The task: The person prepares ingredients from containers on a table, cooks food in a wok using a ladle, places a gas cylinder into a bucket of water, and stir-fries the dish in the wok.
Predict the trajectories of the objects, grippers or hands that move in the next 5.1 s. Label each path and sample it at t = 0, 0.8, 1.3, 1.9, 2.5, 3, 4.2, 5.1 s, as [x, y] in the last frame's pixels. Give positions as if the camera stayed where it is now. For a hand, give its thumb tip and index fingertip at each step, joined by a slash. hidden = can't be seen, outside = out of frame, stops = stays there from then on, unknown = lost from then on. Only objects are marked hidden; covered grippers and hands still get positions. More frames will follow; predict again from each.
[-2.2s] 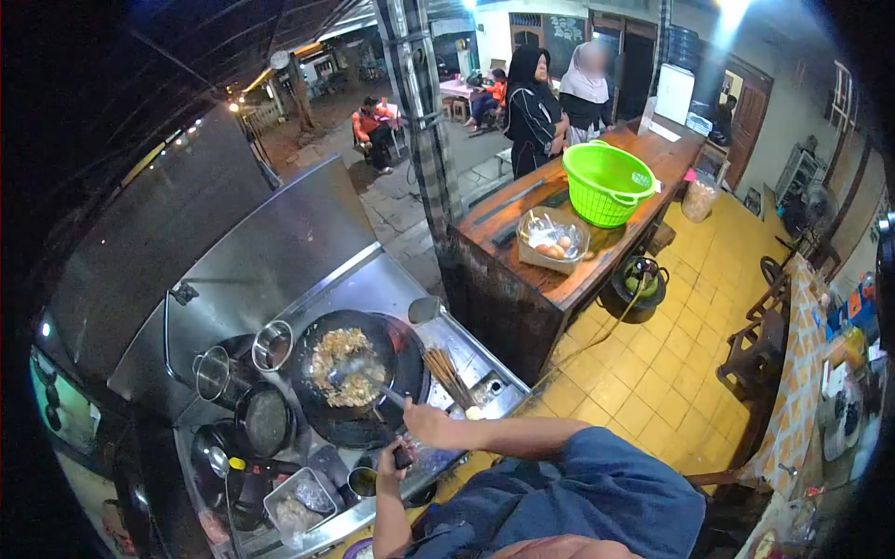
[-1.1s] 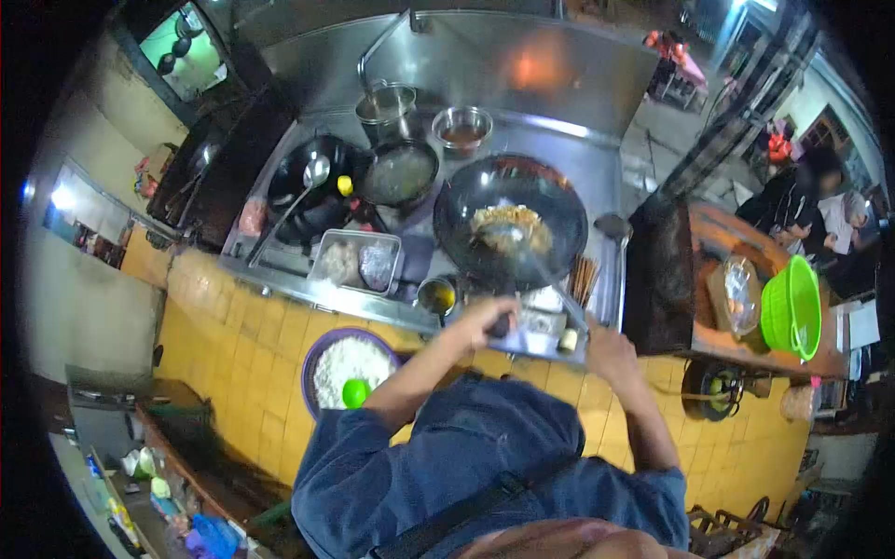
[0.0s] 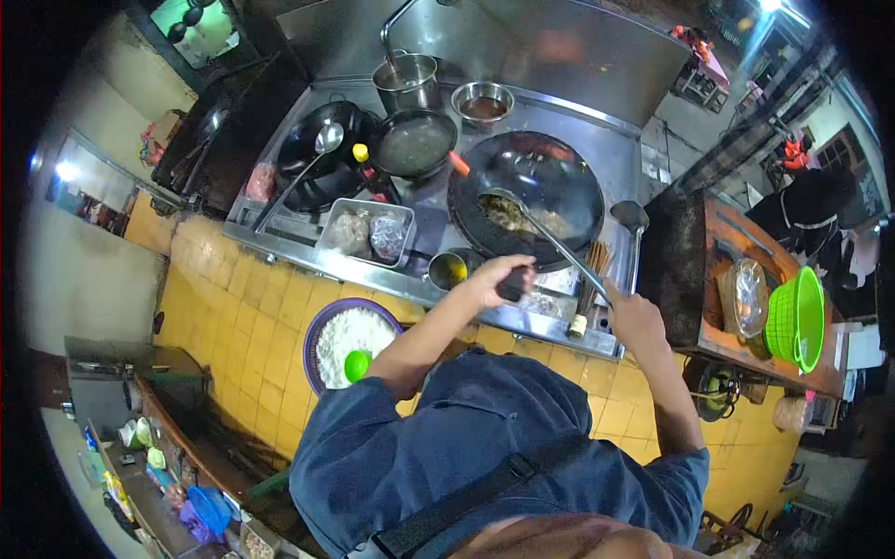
black wok with food: [527, 196] [534, 184] [522, 195] [534, 198] [534, 177] [535, 198] [540, 187] [538, 199]
long metal ladle: [545, 235] [557, 220] [546, 220] [563, 245] [571, 202] [556, 243] [549, 216] [581, 218]
left hand: [532, 258]/[528, 267] [523, 276]/[520, 276] [548, 260]/[547, 269] [525, 270]/[522, 279] [520, 263]/[516, 263] [529, 261]/[525, 269] [533, 259]/[530, 267] [537, 302]/[534, 312]
right hand: [615, 303]/[613, 280] [582, 270]/[586, 267] [603, 274]/[602, 260] [613, 316]/[610, 286] [587, 253]/[593, 258] [619, 309]/[611, 285] [581, 259]/[586, 257] [631, 292]/[625, 264]

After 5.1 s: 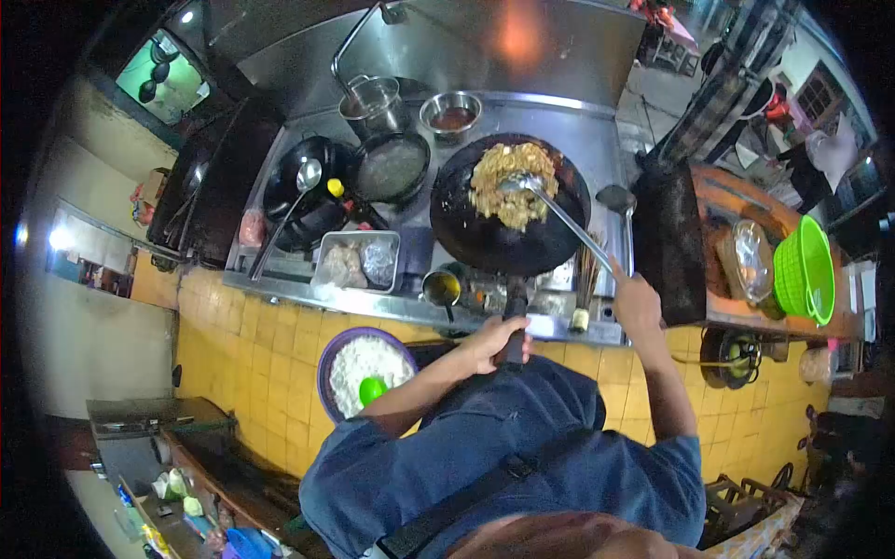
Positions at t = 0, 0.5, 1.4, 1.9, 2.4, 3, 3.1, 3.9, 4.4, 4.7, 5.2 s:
black wok with food: [510, 204] [508, 178] [505, 179] [504, 203] [508, 207] [510, 179] [510, 177] [505, 177] [508, 177] [507, 180] [507, 208]
long metal ladle: [559, 214] [552, 203] [545, 211] [535, 241] [552, 230] [540, 201] [541, 208] [532, 212] [547, 194] [536, 212] [542, 241]
left hand: [527, 307]/[526, 318] [514, 270]/[509, 270] [513, 268]/[511, 272] [524, 262]/[523, 272] [525, 294]/[524, 304] [513, 270]/[510, 271] [514, 270]/[510, 273] [511, 269]/[509, 273] [512, 268]/[511, 270] [516, 266]/[516, 272] [532, 304]/[532, 315]
right hand: [623, 280]/[612, 253] [584, 270]/[585, 240] [579, 248]/[582, 242] [619, 289]/[601, 264] [612, 293]/[604, 266] [559, 263]/[572, 258] [563, 264]/[574, 260] [557, 270]/[566, 271] [566, 246]/[573, 250] [568, 260]/[579, 263] [608, 301]/[598, 272]

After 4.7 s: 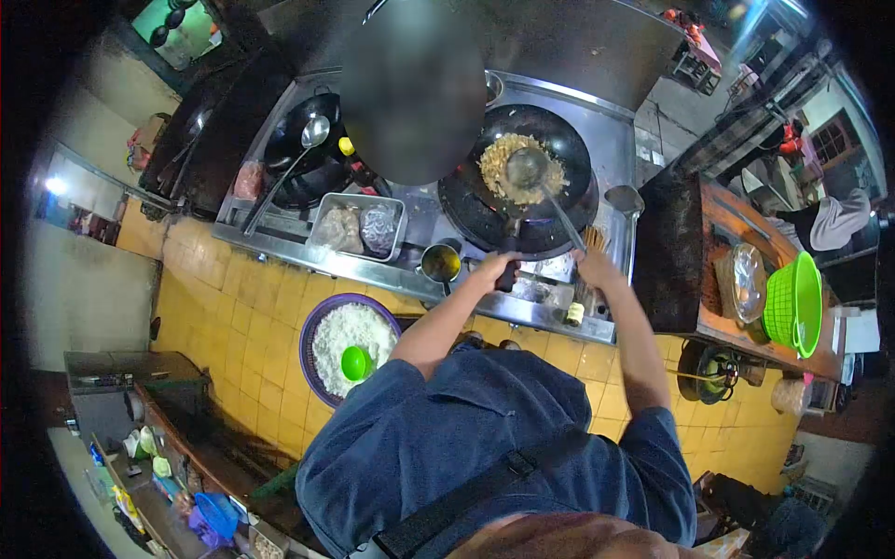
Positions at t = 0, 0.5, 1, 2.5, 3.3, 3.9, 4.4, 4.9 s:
black wok with food: [526, 164] [528, 192] [554, 201] [508, 176] [536, 189] [530, 162] [526, 181] [533, 187]
long metal ladle: [550, 200] [557, 229] [568, 239] [539, 206] [577, 213] [549, 182] [542, 203] [550, 228]
left hand: [522, 251]/[521, 257] [539, 292]/[539, 302] [544, 283]/[540, 294] [535, 246]/[535, 258] [532, 293]/[529, 302] [516, 255]/[511, 255] [545, 249]/[542, 259] [542, 276]/[540, 284]
right hand: [576, 252]/[584, 257] [614, 299]/[608, 269] [609, 298]/[607, 276] [587, 264]/[594, 248] [616, 281]/[616, 264] [566, 233]/[575, 241] [592, 253]/[596, 247] [606, 296]/[600, 269]

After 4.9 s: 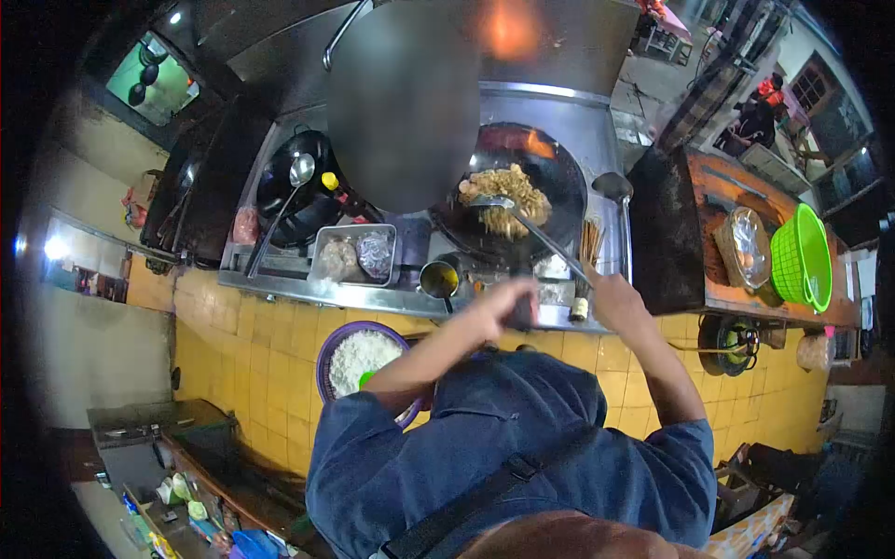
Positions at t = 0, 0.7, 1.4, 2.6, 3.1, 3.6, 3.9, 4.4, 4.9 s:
black wok with food: [509, 191] [509, 168] [504, 166] [510, 193] [507, 197] [501, 196] [503, 193] [503, 168] [497, 168]
long metal ladle: [534, 229] [538, 197] [513, 189] [532, 235] [534, 234] [535, 227] [539, 224] [534, 208] [525, 194]
left hand: [532, 277]/[531, 286] [512, 258]/[509, 260] [510, 260]/[506, 263] [523, 259]/[522, 270] [515, 271]/[515, 280] [528, 305]/[524, 317] [519, 288]/[518, 296] [506, 258]/[502, 260] [506, 260]/[502, 260]
right hand: [601, 287]/[590, 261] [578, 256]/[575, 228] [548, 247]/[551, 231] [586, 292]/[588, 276] [585, 290]/[585, 283] [575, 295]/[583, 280] [587, 290]/[590, 273] [561, 266]/[568, 268] [549, 242]/[556, 250]

